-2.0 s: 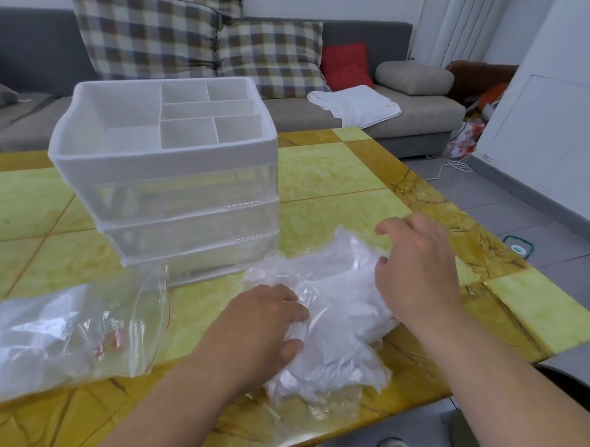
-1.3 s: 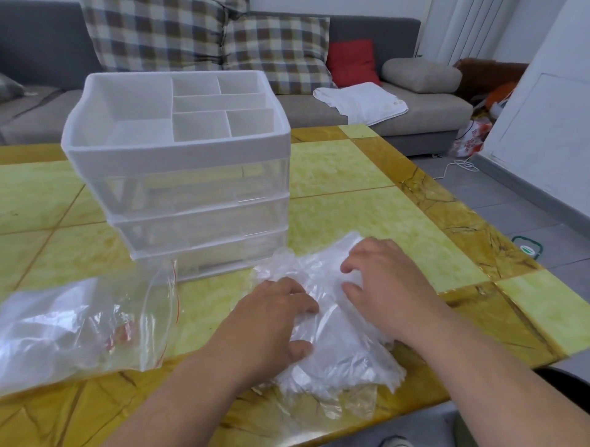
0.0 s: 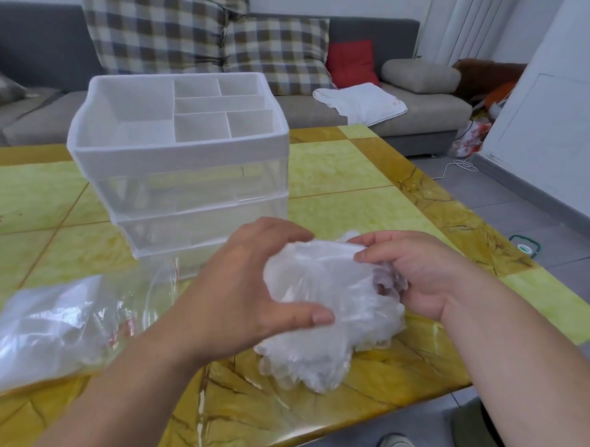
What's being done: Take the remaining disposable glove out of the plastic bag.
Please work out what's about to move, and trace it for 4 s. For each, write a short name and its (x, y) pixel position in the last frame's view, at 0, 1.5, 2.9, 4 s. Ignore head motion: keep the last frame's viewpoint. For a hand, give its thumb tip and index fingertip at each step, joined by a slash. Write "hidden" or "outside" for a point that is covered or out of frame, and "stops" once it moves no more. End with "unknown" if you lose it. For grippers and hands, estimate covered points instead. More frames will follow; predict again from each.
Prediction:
clear disposable glove: (332, 290) (314, 284) (284, 317) (295, 322)
left hand: (337, 315)/(317, 239) (283, 257)/(272, 262) (245, 285)/(238, 294) (249, 266)/(255, 272)
right hand: (352, 264)/(344, 252) (340, 245)/(334, 252) (306, 298)/(314, 304) (348, 209)/(317, 259)

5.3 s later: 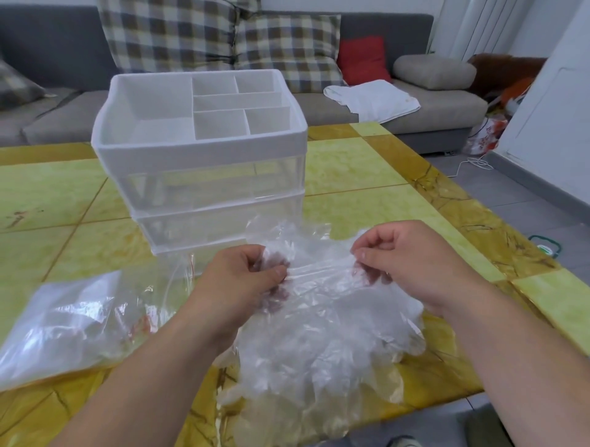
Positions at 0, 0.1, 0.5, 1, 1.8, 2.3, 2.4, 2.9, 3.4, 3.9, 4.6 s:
clear disposable glove: (315, 318) (316, 317) (316, 321) (316, 323) (313, 320) (311, 322) (309, 320) (299, 305) (301, 299) (305, 297) (306, 301)
left hand: (285, 273)/(288, 269) (287, 273)/(289, 268) (285, 270)/(288, 263) (288, 274)/(291, 262) (260, 235)/(276, 249) (280, 266)/(277, 273) (276, 257)/(272, 264) (264, 246)/(246, 245) (267, 245)/(265, 256) (261, 254)/(264, 262) (261, 241)/(264, 265)
right hand: (358, 257)/(355, 259) (359, 262)/(356, 265) (354, 269)/(348, 252) (360, 226)/(354, 261) (345, 251)/(347, 251) (335, 262)/(337, 264) (339, 266)/(339, 266) (324, 245)/(323, 248) (318, 239)/(334, 205) (336, 248)/(337, 247) (328, 284)/(336, 268)

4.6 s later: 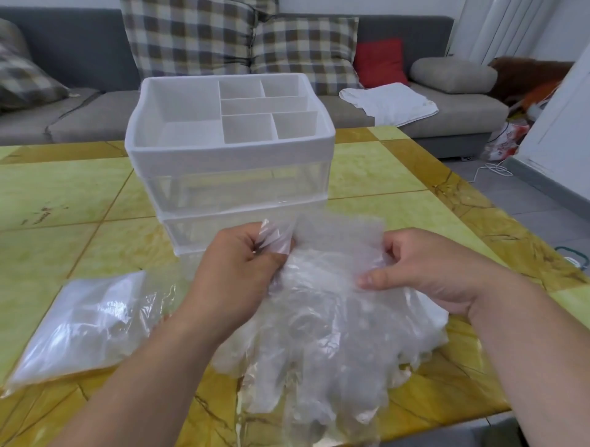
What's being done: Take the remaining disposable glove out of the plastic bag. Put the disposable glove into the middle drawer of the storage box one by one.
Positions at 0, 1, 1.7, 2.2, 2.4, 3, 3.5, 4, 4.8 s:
clear disposable glove: (330, 309) (391, 251) (406, 281) (400, 280) (404, 278) (412, 266) (417, 263) (469, 278) (415, 115)
clear plastic middle drawer: (235, 222) (235, 222) (235, 222) (248, 234) (250, 246) (248, 281) (249, 285) (246, 289) (246, 289)
left hand: (285, 246)/(290, 272) (255, 254)/(258, 255) (263, 243)/(259, 258) (245, 212)/(259, 234) (249, 228)/(262, 249) (252, 276)/(266, 297) (255, 286)/(271, 306) (443, 255)/(406, 116) (365, 113)/(343, 114)
right hand: (353, 293)/(360, 276) (430, 212)/(433, 218) (447, 226)/(459, 241) (433, 225)/(437, 237) (436, 221)/(437, 229) (442, 215)/(445, 226) (443, 209)/(445, 224) (444, 211)/(472, 233) (461, 130)/(444, 110)

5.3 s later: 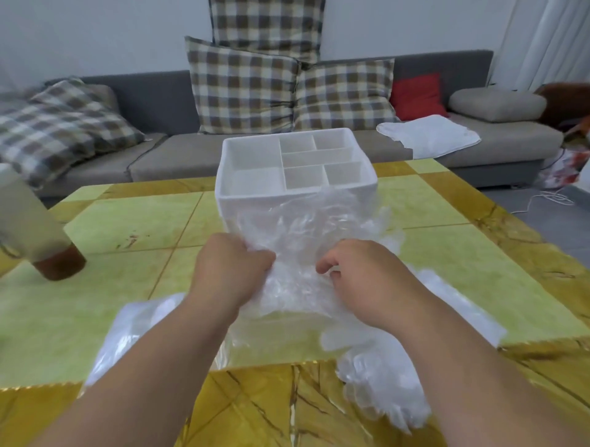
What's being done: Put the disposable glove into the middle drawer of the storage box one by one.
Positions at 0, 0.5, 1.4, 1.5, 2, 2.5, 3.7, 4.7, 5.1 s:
clear disposable glove: (304, 249) (291, 267) (308, 284) (311, 284) (311, 281) (316, 278) stops
clear disposable glove: (392, 341) (392, 341) (392, 341) (392, 341) (392, 341) (392, 341) (392, 341) (408, 315) (408, 318)
left hand: (270, 256)/(259, 271) (254, 266)/(245, 272) (288, 291)/(307, 262) (290, 295)/(301, 272) (311, 313)/(302, 267) (310, 310)/(299, 266) (415, 320)/(427, 317) (484, 390)/(480, 330) (485, 400)/(490, 337)
right hand: (343, 272)/(312, 262) (336, 287)/(301, 268) (333, 283)/(312, 278) (339, 272)/(321, 271) (327, 291)/(316, 261) (303, 298)/(359, 310) (469, 279)/(474, 285) (478, 291)/(483, 306) (446, 290)/(463, 299)

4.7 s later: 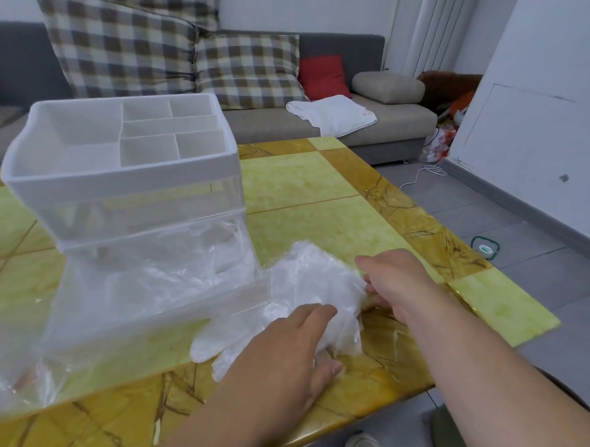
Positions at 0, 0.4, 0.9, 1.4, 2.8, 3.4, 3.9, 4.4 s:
clear disposable glove: (304, 290) (300, 292) (318, 255) (302, 276) (285, 317) (235, 296) (153, 223) (125, 259)
left hand: (348, 354)/(346, 297) (351, 363)/(356, 301) (325, 280)/(318, 243) (293, 245)/(265, 273) (273, 296)/(273, 285) (229, 199)/(230, 236) (87, 215)/(78, 258) (81, 235)/(81, 269)
right hand: (356, 258)/(361, 271) (327, 261)/(344, 267) (344, 258)/(344, 258) (317, 261)/(309, 216) (318, 247)/(311, 258) (324, 303)/(304, 279) (214, 192)/(197, 181) (210, 264)/(168, 263)

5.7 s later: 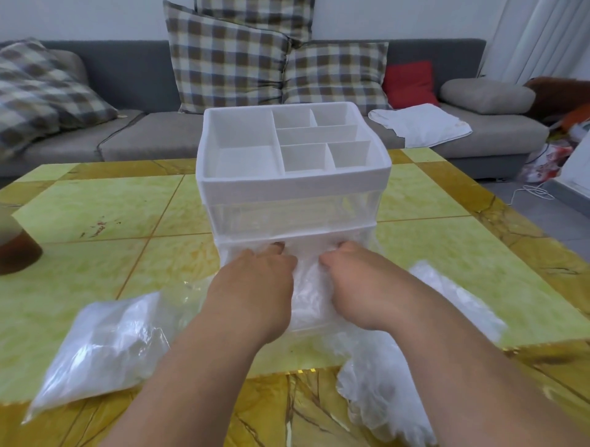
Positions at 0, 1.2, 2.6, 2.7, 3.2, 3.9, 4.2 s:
clear disposable glove: (309, 281) (306, 281) (349, 286) stops
clear disposable glove: (392, 355) (392, 355) (392, 355) (392, 355) (392, 355) (448, 326) (444, 321)
left hand: (267, 279)/(298, 250) (254, 280)/(275, 262) (266, 258)/(284, 239) (311, 244)/(333, 222) (435, 356)/(466, 337) (477, 399)/(489, 342) (478, 372)/(461, 350)
right hand: (344, 281)/(325, 279) (352, 284)/(354, 298) (354, 278)/(347, 292) (371, 251)/(355, 254) (504, 316)/(505, 317) (488, 338)/(507, 339) (478, 342)/(470, 343)

